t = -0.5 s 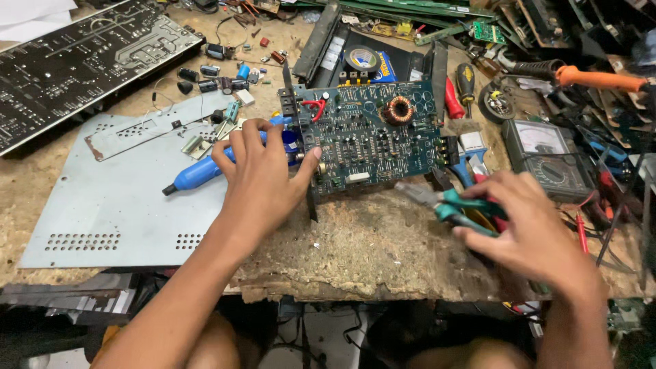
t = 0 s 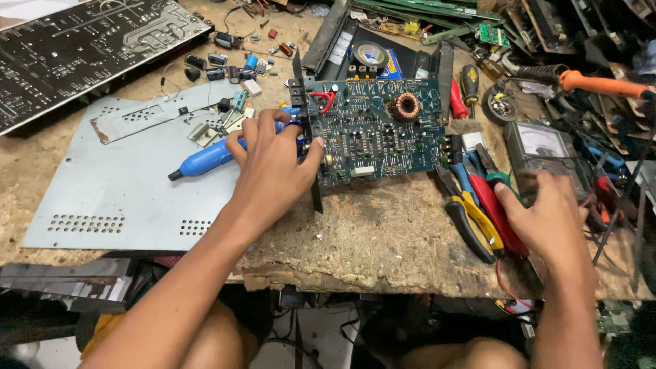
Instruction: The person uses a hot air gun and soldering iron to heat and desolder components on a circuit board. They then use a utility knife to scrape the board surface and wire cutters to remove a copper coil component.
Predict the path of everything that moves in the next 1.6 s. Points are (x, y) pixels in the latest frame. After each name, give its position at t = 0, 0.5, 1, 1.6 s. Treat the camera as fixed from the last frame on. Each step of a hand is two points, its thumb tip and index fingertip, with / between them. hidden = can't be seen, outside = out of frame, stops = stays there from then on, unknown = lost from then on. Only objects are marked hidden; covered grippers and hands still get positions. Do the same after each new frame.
dark green circuit board with copper coil: (375, 129) (376, 126) (375, 125) (396, 120)
left hand: (318, 140)/(304, 147) (319, 138)/(303, 128) (318, 138)/(299, 127) (322, 148)/(306, 110)
right hand: (500, 189)/(517, 178) (370, 193)/(365, 170) (359, 174)/(364, 177) (414, 204)/(429, 182)

